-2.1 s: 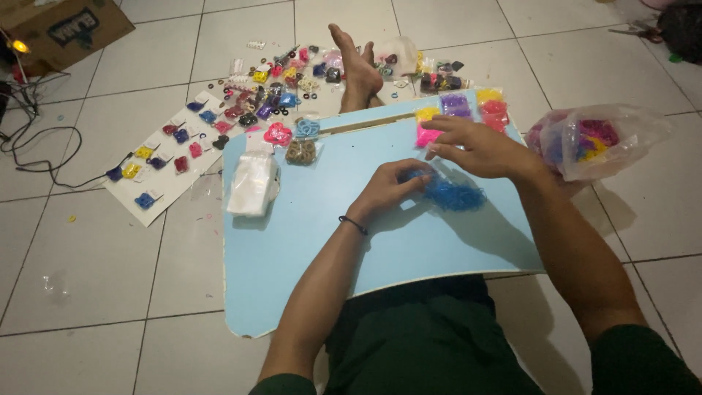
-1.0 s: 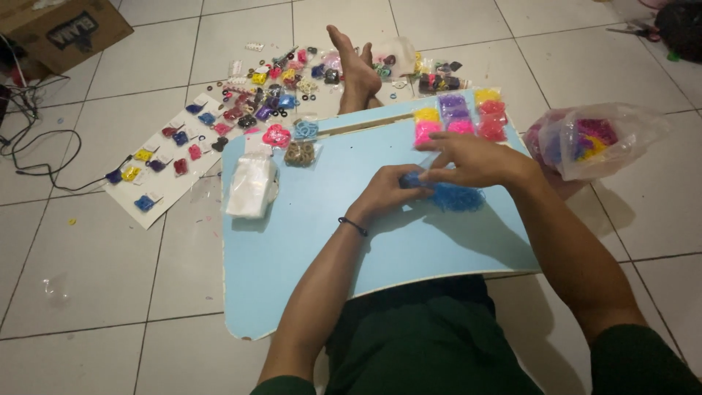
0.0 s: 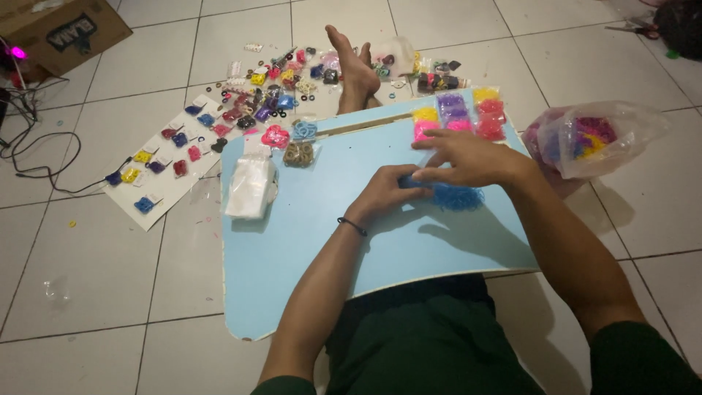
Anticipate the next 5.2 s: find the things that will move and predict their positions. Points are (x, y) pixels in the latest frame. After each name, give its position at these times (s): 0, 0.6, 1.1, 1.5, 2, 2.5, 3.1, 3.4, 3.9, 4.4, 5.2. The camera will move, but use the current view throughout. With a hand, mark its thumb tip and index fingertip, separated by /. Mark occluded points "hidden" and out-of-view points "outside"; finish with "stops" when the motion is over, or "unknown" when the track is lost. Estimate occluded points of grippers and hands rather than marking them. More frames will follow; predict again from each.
left hand: (427, 195)/(425, 187) (427, 190)/(426, 177) (427, 187)/(425, 172) (427, 188)/(425, 176) stops
right hand: (418, 175)/(429, 177) (463, 126)/(461, 124) (457, 187)/(452, 179) (459, 181)/(456, 176) (461, 178)/(455, 174) (465, 171)/(460, 166) (438, 150)/(432, 149) (433, 159)/(423, 157) (431, 154)/(420, 150) (433, 152)/(421, 148) (430, 169)/(425, 166)

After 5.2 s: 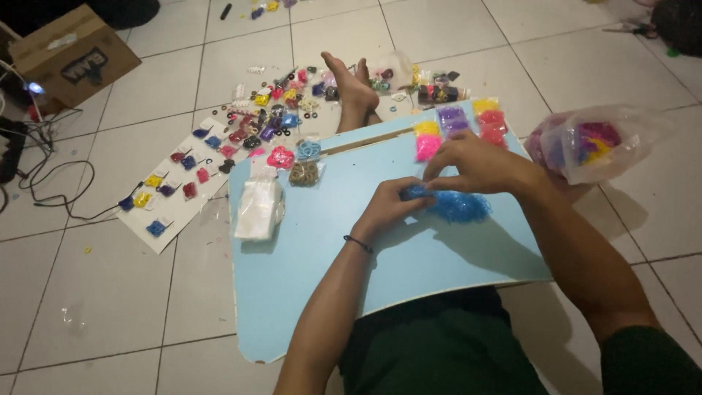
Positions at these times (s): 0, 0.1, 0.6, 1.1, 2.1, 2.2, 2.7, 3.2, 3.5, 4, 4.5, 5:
left hand: (433, 204)/(429, 195) (433, 206)/(429, 196) (436, 205)/(430, 199) (435, 208)/(425, 205) (434, 210)/(430, 199) (432, 209)/(428, 200) (431, 210)/(424, 204) (432, 207)/(429, 201) (435, 206)/(418, 209) (432, 203)/(418, 208) (434, 209)/(424, 210) (433, 214)/(427, 204)
right hand: (432, 187)/(427, 183) (432, 187)/(426, 185) (431, 187)/(430, 185) (430, 190)/(421, 194) (430, 193)/(423, 193) (427, 202)/(421, 203) (420, 198)/(418, 199) (429, 182)/(422, 177) (422, 209)/(417, 205) (420, 204)/(416, 205) (424, 197)/(419, 201) (433, 187)/(426, 188)

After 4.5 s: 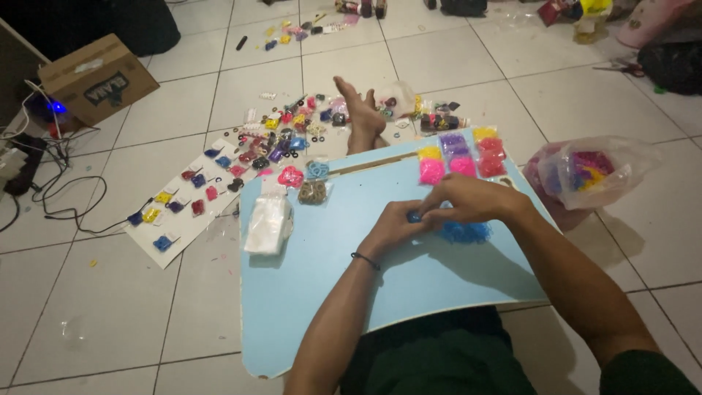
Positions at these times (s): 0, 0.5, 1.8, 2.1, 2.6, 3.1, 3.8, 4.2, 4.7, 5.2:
left hand: (439, 226)/(428, 226) (437, 231)/(431, 221) (436, 225)/(433, 212) stops
right hand: (429, 214)/(423, 218) (438, 204)/(430, 205) (468, 217)/(465, 211) (468, 211)/(466, 209) (473, 206)/(469, 202) (452, 180)/(442, 171) (432, 184)/(427, 190) (420, 194)/(427, 190) (420, 221)/(430, 218) (421, 218)/(435, 216)

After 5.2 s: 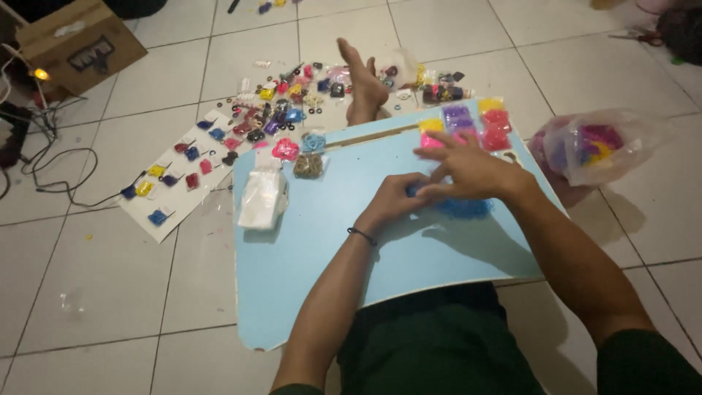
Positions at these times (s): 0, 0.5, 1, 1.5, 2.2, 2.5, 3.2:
left hand: (434, 204)/(433, 189) (435, 204)/(430, 197) (438, 205)/(425, 201) (437, 206)/(428, 199) stops
right hand: (422, 195)/(436, 192) (419, 195)/(423, 188) (417, 205)/(425, 198) (421, 212)/(423, 198) (436, 197)/(433, 189) (437, 194)/(442, 193) (434, 196)/(444, 195)

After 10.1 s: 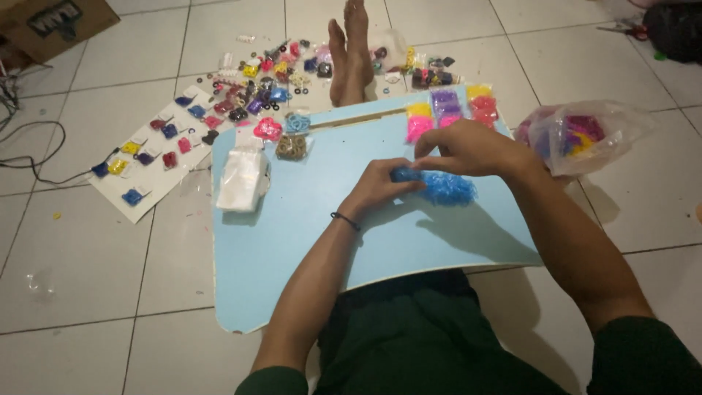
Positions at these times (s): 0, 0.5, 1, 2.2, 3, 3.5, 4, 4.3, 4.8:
left hand: (424, 192)/(416, 180) (425, 194)/(416, 186) (423, 196)/(417, 186) (424, 196)/(411, 193) (426, 196)/(421, 188) (425, 199)/(420, 188) (427, 197)/(418, 190) (425, 197)/(414, 192) (426, 195)/(419, 188)
right hand: (418, 164)/(421, 157) (425, 179)/(418, 179) (429, 176)/(419, 177) (417, 189)/(403, 185) (434, 181)/(421, 173) (431, 175)/(421, 171) (428, 182)/(421, 180) (422, 184)/(415, 181) (425, 171)/(420, 162)

